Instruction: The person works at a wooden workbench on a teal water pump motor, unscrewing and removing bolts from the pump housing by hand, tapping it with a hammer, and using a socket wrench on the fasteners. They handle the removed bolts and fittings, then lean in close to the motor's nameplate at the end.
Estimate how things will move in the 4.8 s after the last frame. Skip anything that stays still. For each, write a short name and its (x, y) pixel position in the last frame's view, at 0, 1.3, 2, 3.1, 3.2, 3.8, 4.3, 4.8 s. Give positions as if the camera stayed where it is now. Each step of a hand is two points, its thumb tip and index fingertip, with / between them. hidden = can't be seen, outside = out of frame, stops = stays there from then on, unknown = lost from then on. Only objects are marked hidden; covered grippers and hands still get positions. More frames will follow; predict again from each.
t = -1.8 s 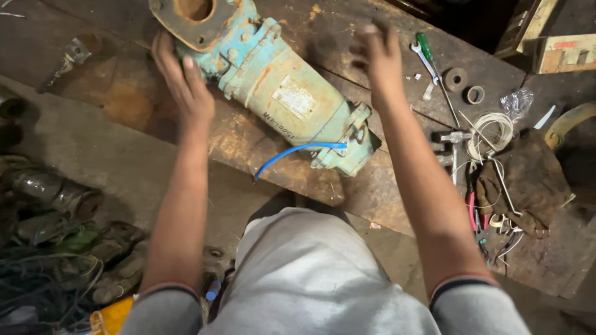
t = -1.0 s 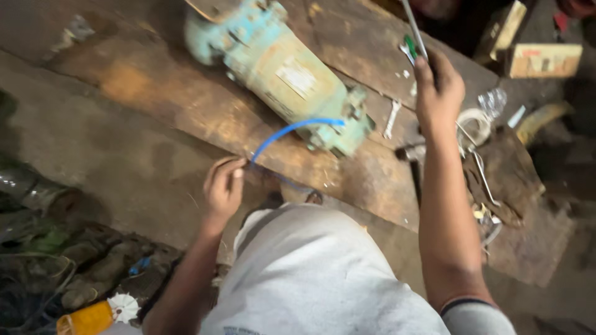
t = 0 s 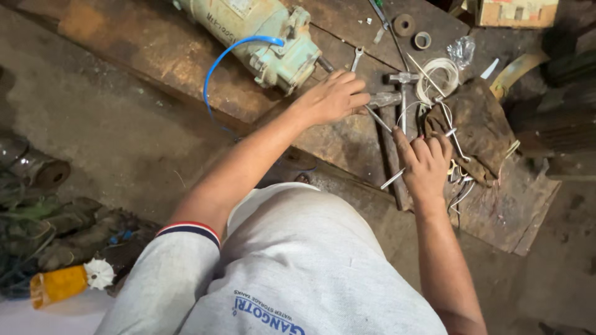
teal water pump motor: (240, 23) (240, 23) (240, 23) (240, 23) (240, 23) (240, 23) (240, 23) (253, 43)
T-handle socket wrench: (378, 119) (377, 116) (368, 103) (363, 95) (364, 99) (369, 109) (369, 107) (375, 146)
left hand: (362, 111)/(363, 101) (358, 102)/(357, 98) (466, 142)/(463, 130) (393, 136)/(425, 108) (383, 146)/(428, 124) (411, 184)/(444, 154) (407, 166)/(445, 153) (328, 57)/(324, 58)
right hand: (404, 146)/(397, 128) (399, 137)/(428, 133) (398, 142)/(415, 133) (404, 134)/(411, 122) (404, 139)/(408, 126) (399, 153)/(412, 132) (396, 152)/(406, 133) (390, 179)/(398, 176)

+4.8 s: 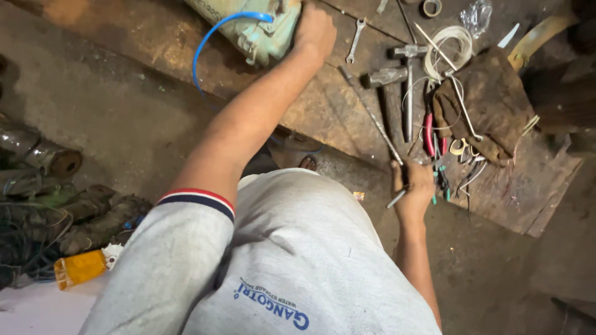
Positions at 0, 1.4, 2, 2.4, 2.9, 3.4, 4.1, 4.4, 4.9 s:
teal water pump motor: (247, 19) (226, 51) stops
T-handle socket wrench: (378, 127) (294, 159) (293, 156) (294, 163) (289, 156) stops
left hand: (326, 31)/(322, 31) (286, 138)/(297, 140) (286, 133)/(297, 140) (286, 138)/(296, 145) (284, 133)/(293, 138) (281, 132)/(290, 137) (278, 129)/(288, 137) stops
right hand: (394, 161)/(402, 157) (330, 195)/(341, 191) (324, 215)/(332, 214) (312, 211)/(319, 197) (305, 208)/(308, 192) (331, 202)/(333, 200) (316, 201)/(317, 212) (312, 211)/(326, 211) (313, 208)/(332, 200)

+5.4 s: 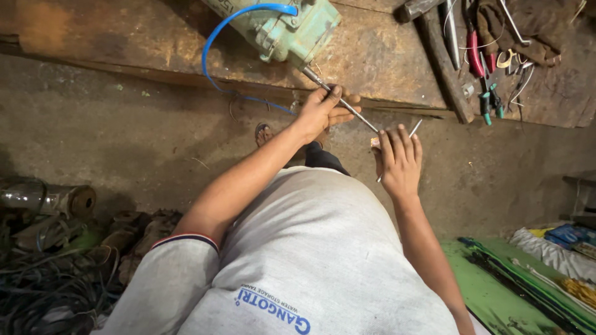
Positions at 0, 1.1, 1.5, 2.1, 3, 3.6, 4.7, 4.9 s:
T-handle socket wrench: (356, 113) (356, 113) (355, 113) (355, 113) (372, 121) (368, 117) (361, 121) (365, 118)
left hand: (337, 89)/(344, 94) (337, 89)/(344, 96) (338, 91)/(344, 97) (338, 90)/(345, 98) (355, 96)/(364, 104) (347, 95)/(359, 98) (344, 89)/(353, 93) (344, 86)/(354, 92)
right hand: (379, 149)/(388, 133) (394, 136)/(384, 135) (398, 136)/(385, 137) (399, 133)/(384, 136) (402, 156)/(404, 148) (402, 154)/(402, 144) (392, 179)/(418, 161) (394, 151)/(401, 143)

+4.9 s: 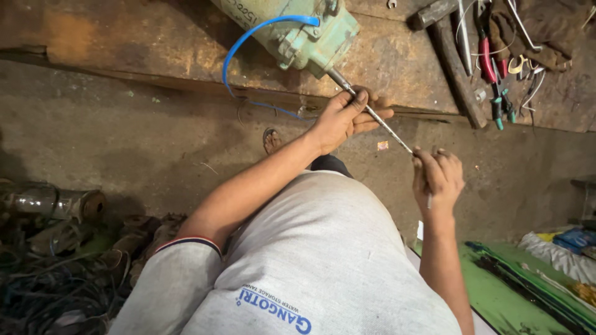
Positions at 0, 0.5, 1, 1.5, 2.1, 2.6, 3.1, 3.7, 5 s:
T-handle socket wrench: (384, 125) (390, 115) (385, 121) (386, 120) (389, 119) (393, 106) (400, 93) (393, 99) (387, 100)
left hand: (363, 94)/(372, 99) (366, 90)/(375, 96) (364, 92)/(372, 98) (365, 94)/(374, 99) (367, 94)/(375, 101) (373, 76)/(375, 79) (381, 66)/(382, 66) (395, 87)/(399, 87) (389, 86)/(393, 88)
right hand: (413, 157)/(419, 149) (440, 132)/(425, 144) (409, 144)/(449, 148) (414, 148)/(454, 150) (425, 151)/(453, 144) (427, 142)/(441, 132) (438, 129)/(447, 123) (429, 134)/(432, 123) (434, 126)/(419, 137)

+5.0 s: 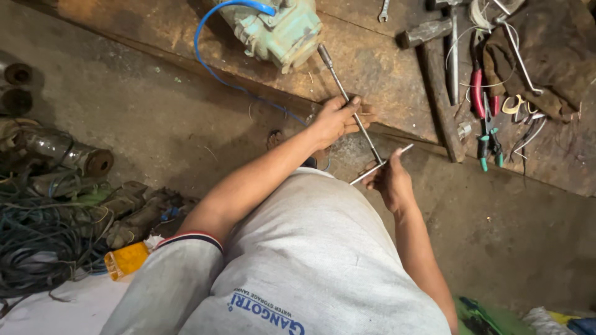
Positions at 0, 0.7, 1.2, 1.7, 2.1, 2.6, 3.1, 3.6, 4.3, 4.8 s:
T-handle socket wrench: (355, 114) (361, 111) (359, 109) (357, 110) (358, 109) (361, 108) (359, 107) (361, 105) (360, 98) (358, 99)
left hand: (358, 100)/(363, 103) (363, 93)/(368, 96) (360, 92)/(365, 95) (357, 92)/(363, 96) (358, 92)/(363, 94) (357, 91)/(362, 92) (357, 91)/(360, 93) (359, 90)/(362, 91) (431, 153)/(425, 133) (481, 156)/(457, 144)
right hand: (397, 150)/(384, 160) (408, 159)/(410, 157) (406, 162)/(402, 167) (387, 166)/(401, 149) (394, 157)/(384, 159) (403, 152)/(390, 162) (392, 147)/(390, 151) (381, 130)/(375, 136) (394, 131)/(388, 137) (390, 132)/(385, 134)

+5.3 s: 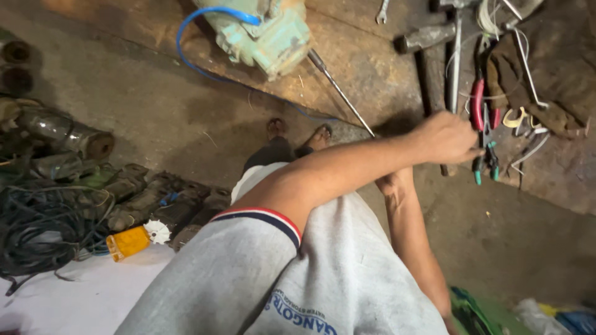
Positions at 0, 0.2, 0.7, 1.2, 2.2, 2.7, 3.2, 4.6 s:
T-handle socket wrench: (352, 108) (351, 107) (359, 126) (361, 126) (345, 110) (347, 110) (369, 75) (331, 40)
large wooden-handled hammer: (434, 82) (434, 82) (434, 82) (434, 82) (434, 82) (434, 82) (434, 82) (378, 153)
left hand: (482, 159)/(456, 148) (481, 164)/(470, 140) (372, 123)/(365, 114) (372, 126)/(371, 109) (407, 177)/(394, 171) (411, 178)/(400, 170) (332, 145)/(333, 121) (179, 112)/(183, 107)
right hand: (385, 141)/(379, 142) (386, 145)/(381, 148) (374, 150)/(380, 144) (370, 145)/(373, 140) (370, 157)/(369, 145) (371, 161)/(375, 150) (387, 120)/(395, 97) (341, 142)/(344, 141)

